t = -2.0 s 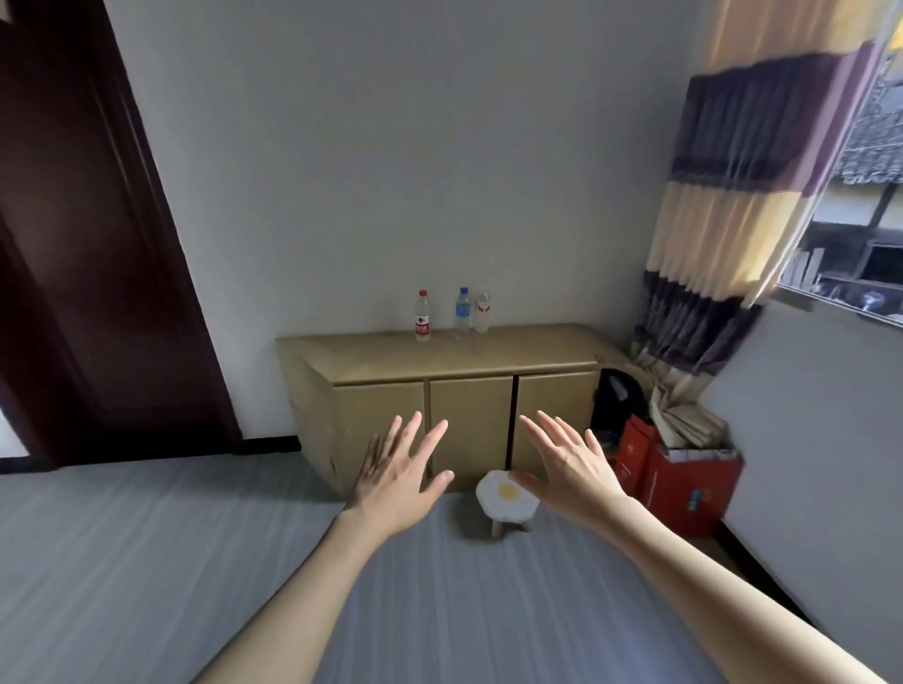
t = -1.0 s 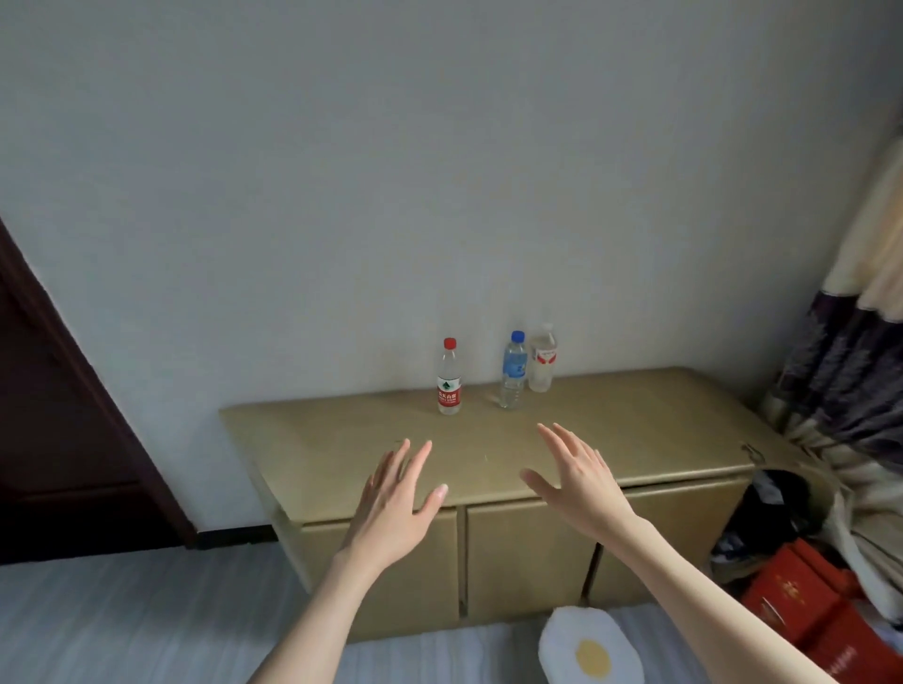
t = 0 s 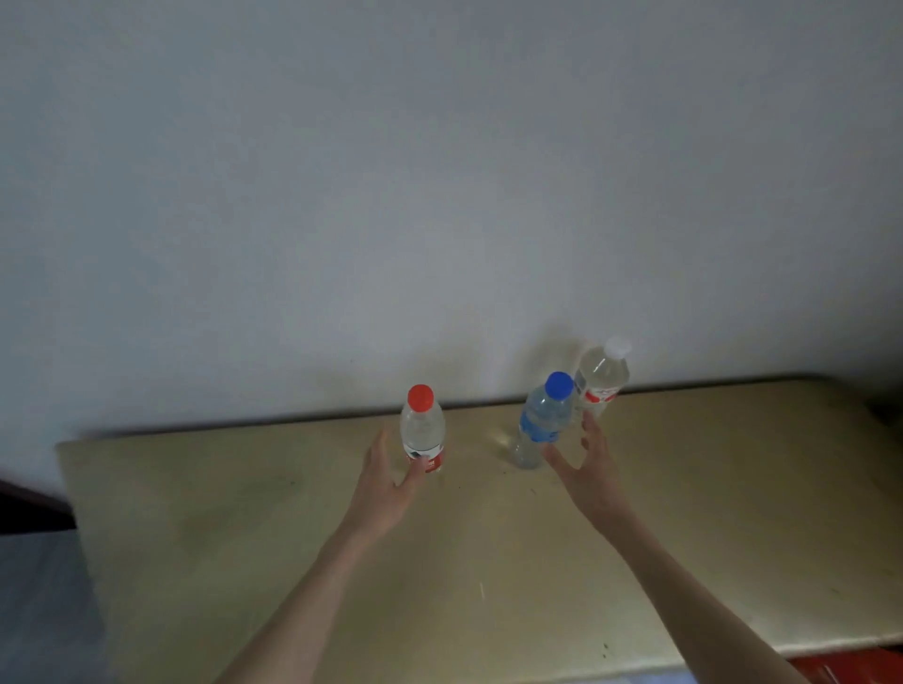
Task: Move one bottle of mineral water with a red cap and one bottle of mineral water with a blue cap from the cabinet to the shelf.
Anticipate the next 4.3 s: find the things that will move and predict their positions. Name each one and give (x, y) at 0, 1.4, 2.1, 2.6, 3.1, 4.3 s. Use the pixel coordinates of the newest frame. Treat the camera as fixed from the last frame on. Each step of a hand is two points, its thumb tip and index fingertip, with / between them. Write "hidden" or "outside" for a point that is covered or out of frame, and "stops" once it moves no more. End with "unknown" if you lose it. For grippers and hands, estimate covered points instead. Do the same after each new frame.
red-capped water bottle: (422, 430) (493, 582) hidden hidden hidden hidden
blue-capped water bottle: (542, 422) outside hidden hidden hidden hidden
left hand: (426, 456)/(384, 425) (526, 523)/(524, 529) unknown
right hand: (540, 447)/(578, 408) outside/(718, 679) unknown

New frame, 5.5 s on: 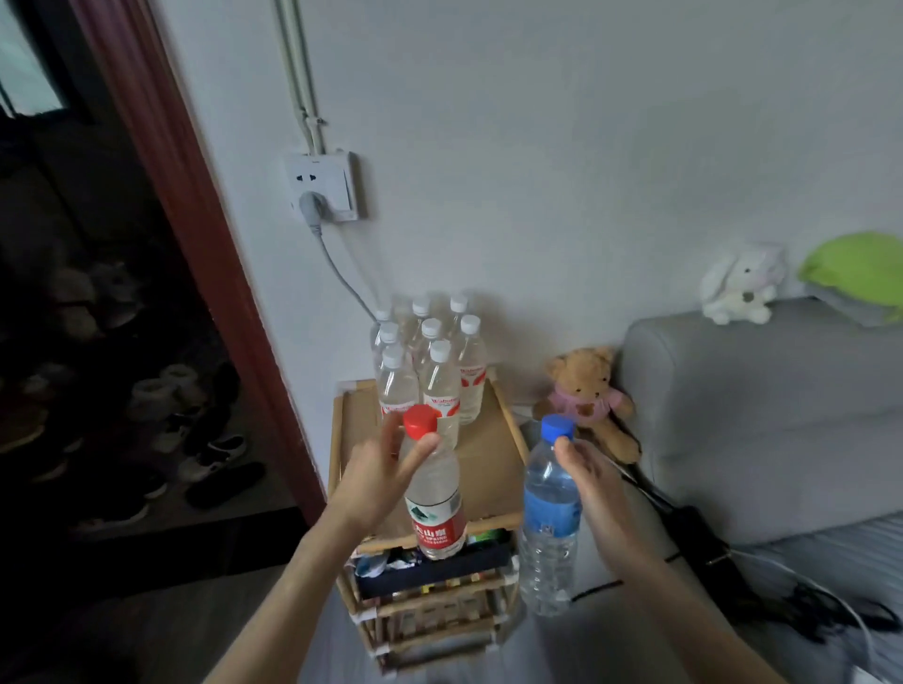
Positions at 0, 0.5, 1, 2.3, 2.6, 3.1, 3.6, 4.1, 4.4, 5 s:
red-capped water bottle: (432, 487) (480, 403) (481, 392) (479, 396) (481, 396) (482, 382) stops
blue-capped water bottle: (550, 518) (546, 447) (544, 434) (544, 436) (545, 435) (501, 445) (404, 437) (391, 441) (393, 445) (399, 439)
left hand: (446, 433)/(428, 412) (502, 362)/(492, 350) (495, 347)/(477, 337) (497, 345)/(498, 335) (503, 347)/(506, 328) (496, 386)/(506, 366) (406, 382)/(409, 361) (402, 383)/(402, 364) (390, 393)/(398, 364) (413, 389)/(398, 363)
right hand: (556, 441)/(542, 449) (550, 379)/(550, 384) (551, 373)/(550, 370) (556, 377)/(553, 371) (558, 377)/(555, 373) (491, 396)/(494, 386) (419, 431)/(413, 407) (452, 506)/(452, 470) (459, 519)/(458, 478) (435, 485)/(436, 458)

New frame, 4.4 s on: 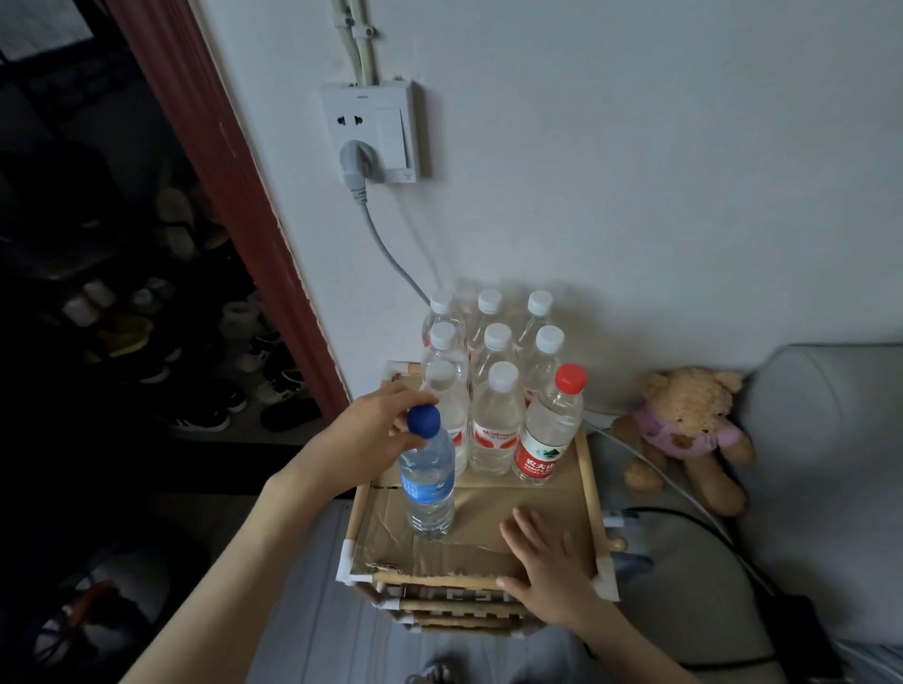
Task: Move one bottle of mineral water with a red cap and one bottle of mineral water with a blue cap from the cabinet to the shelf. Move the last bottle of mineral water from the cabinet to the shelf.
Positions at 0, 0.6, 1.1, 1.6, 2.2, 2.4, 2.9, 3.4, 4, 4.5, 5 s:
blue-capped water bottle: (427, 474) (435, 470) (429, 469) (436, 469) (442, 471) (444, 469) (445, 468) (446, 463) (446, 463) hidden hidden
left hand: (424, 434)/(441, 393) (453, 435)/(439, 394) (435, 429)/(432, 397) (445, 427)/(434, 398) (452, 430)/(438, 401) (455, 426)/(441, 398) (450, 430)/(439, 397) (420, 481)/(393, 420) outside unknown
right hand: (493, 574)/(502, 515) (470, 535)/(478, 493) (436, 518)/(450, 475) (424, 515)/(445, 467) (437, 499)/(452, 461) (439, 500)/(455, 461) (437, 501)/(457, 462) (439, 518)/(467, 465) outside unknown

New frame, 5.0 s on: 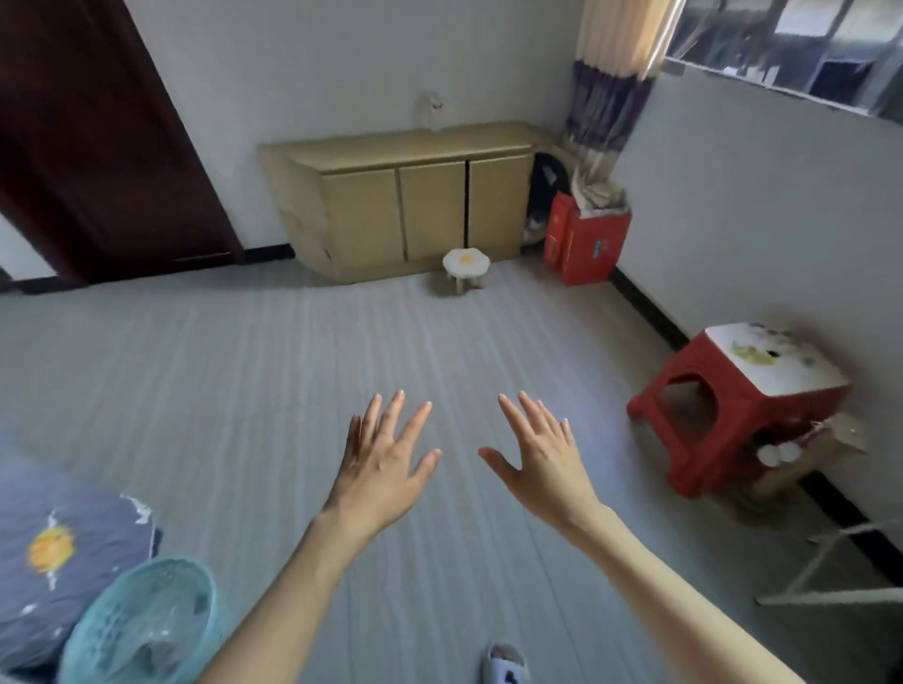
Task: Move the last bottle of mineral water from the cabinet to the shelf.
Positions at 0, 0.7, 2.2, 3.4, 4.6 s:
white-capped water bottle: (433, 110) (433, 110) (433, 110) (436, 106) (460, 96)
left hand: (435, 453)/(424, 392) (428, 229)/(413, 220) (390, 122)/(385, 117) (393, 146)/(387, 144) (443, 96)/(458, 97)
right hand: (481, 444)/(504, 388) (459, 231)/(466, 208) (415, 115)/(422, 108) (427, 102)/(439, 106) (451, 87)/(464, 92)

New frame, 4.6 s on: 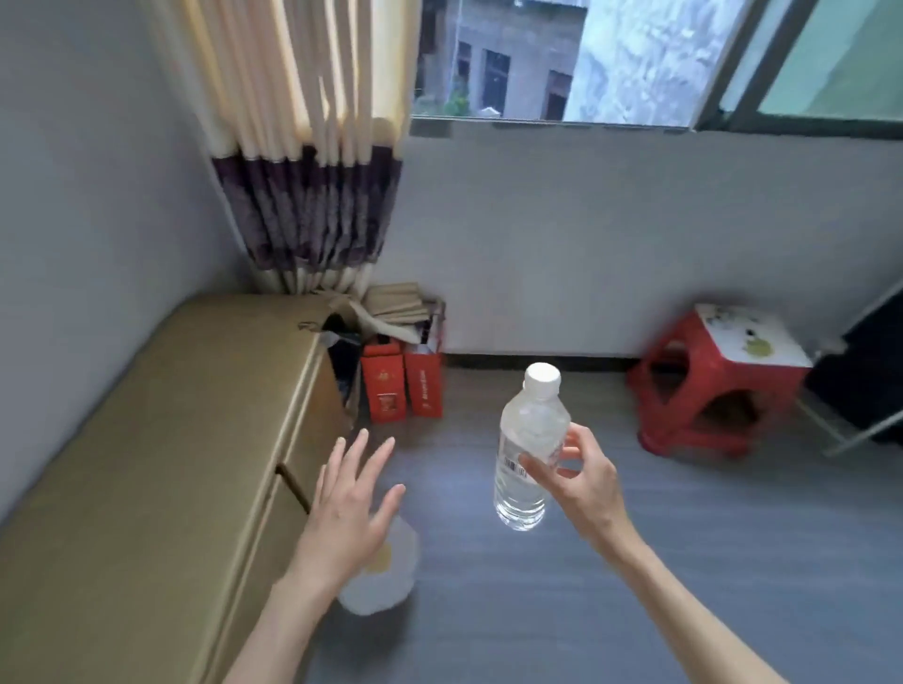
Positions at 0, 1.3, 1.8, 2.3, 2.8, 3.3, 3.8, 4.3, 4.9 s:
white-capped water bottle: (529, 450) outside outside outside outside outside outside outside outside
left hand: (406, 484)/(390, 433) outside outside outside outside outside outside outside outside
right hand: (518, 463)/(541, 432) outside outside outside outside outside outside outside unknown

